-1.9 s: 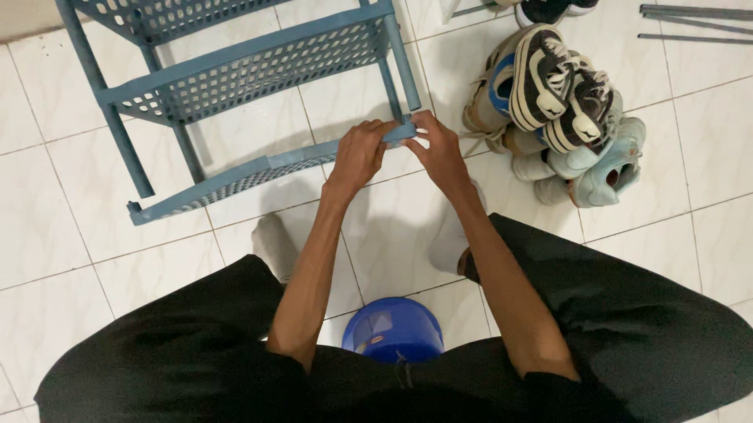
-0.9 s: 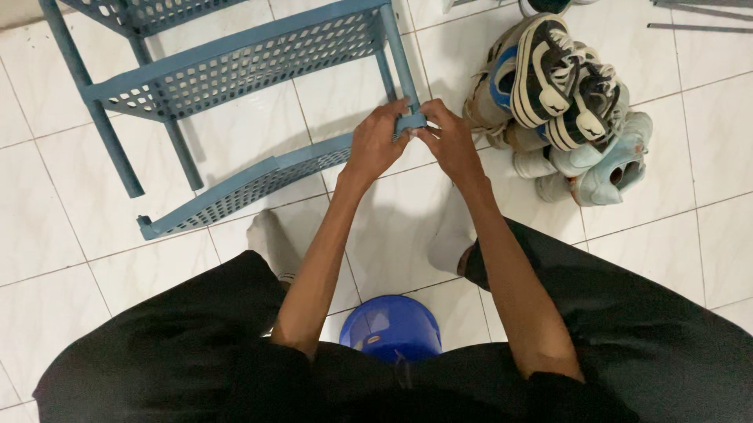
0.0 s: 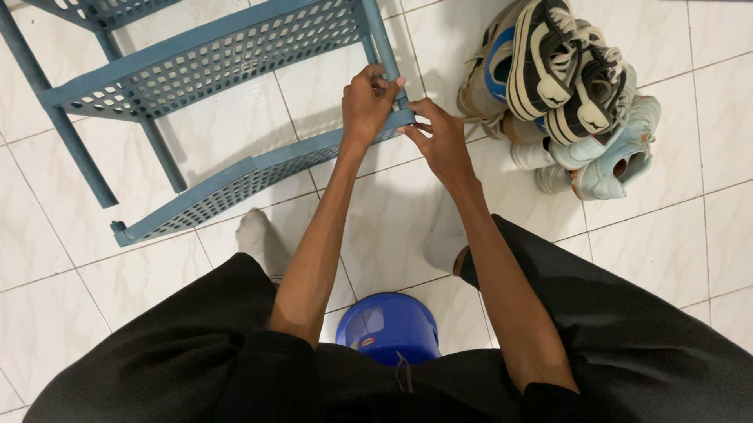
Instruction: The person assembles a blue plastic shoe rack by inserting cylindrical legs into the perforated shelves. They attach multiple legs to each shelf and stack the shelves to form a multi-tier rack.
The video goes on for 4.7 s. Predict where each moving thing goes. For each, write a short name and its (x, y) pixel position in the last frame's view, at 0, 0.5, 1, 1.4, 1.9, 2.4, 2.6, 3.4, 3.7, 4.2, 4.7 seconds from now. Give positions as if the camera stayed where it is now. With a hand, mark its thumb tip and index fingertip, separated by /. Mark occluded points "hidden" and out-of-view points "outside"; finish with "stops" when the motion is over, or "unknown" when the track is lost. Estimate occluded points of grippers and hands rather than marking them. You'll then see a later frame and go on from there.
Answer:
left hand: (404, 80)/(388, 74) (404, 86)/(390, 87) (403, 62)/(392, 70) (399, 62)/(391, 76) (398, 65)/(391, 79) (396, 68)/(389, 82) (391, 61)/(391, 64) (396, 54)/(392, 68) (397, 54)/(394, 67) (394, 42)/(392, 68) (400, 46)/(393, 65)
right hand: (397, 129)/(408, 109) (397, 128)/(407, 90) (399, 129)/(406, 86) (403, 126)/(405, 92) (400, 125)/(404, 102) (398, 127)/(404, 108) (389, 136)/(400, 101) (390, 134)/(399, 93) (392, 136)/(404, 96) (378, 138)/(400, 110) (384, 132)/(401, 116)

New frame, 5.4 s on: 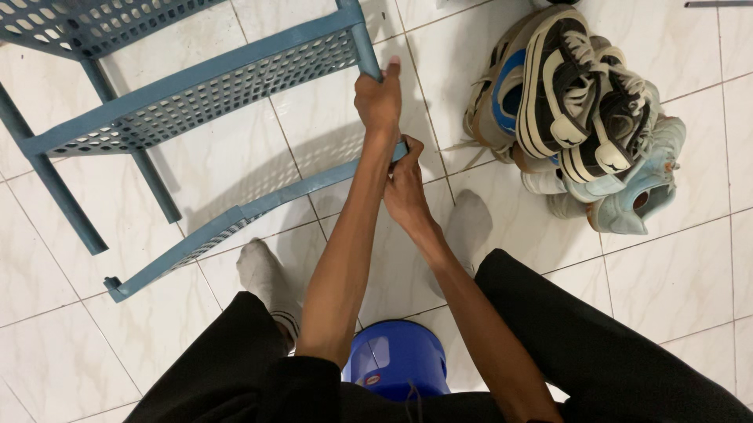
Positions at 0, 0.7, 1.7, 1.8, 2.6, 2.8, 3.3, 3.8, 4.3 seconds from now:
partly assembled blue shoe rack: (200, 89) (201, 88) (189, 101) (188, 100) (186, 99) (187, 96) stops
left hand: (394, 56)/(385, 86) (400, 71)/(382, 85) (384, 176)/(359, 161) (384, 174)/(358, 163) (381, 169)/(362, 161) (380, 168)/(363, 162) (377, 169)/(363, 158) (393, 166)/(376, 152) (389, 163)/(376, 150)
right hand: (374, 163)/(398, 141) (377, 160)/(400, 140) (342, 85)/(357, 104) (345, 79)/(364, 99) (344, 73)/(366, 93) (343, 70)/(371, 85) (361, 67)/(373, 90) (346, 71)/(370, 91) (360, 66)/(375, 96)

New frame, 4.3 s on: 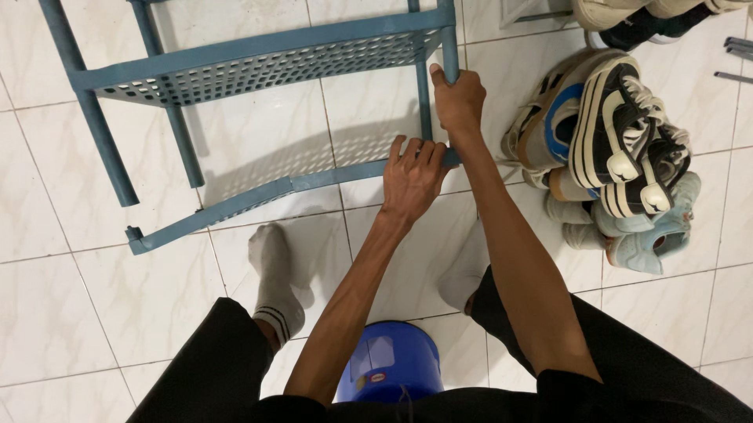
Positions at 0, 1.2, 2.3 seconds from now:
blue perforated plastic shelf: (295, 184) (280, 184) (261, 189)
partly assembled blue shoe rack: (261, 59) (249, 58) (245, 50)
left hand: (448, 168)/(439, 152) (216, 177)/(187, 171) (152, 213)/(107, 195)
right hand: (433, 68)/(441, 100) (233, 140)/(243, 112) (126, 146)/(130, 136)

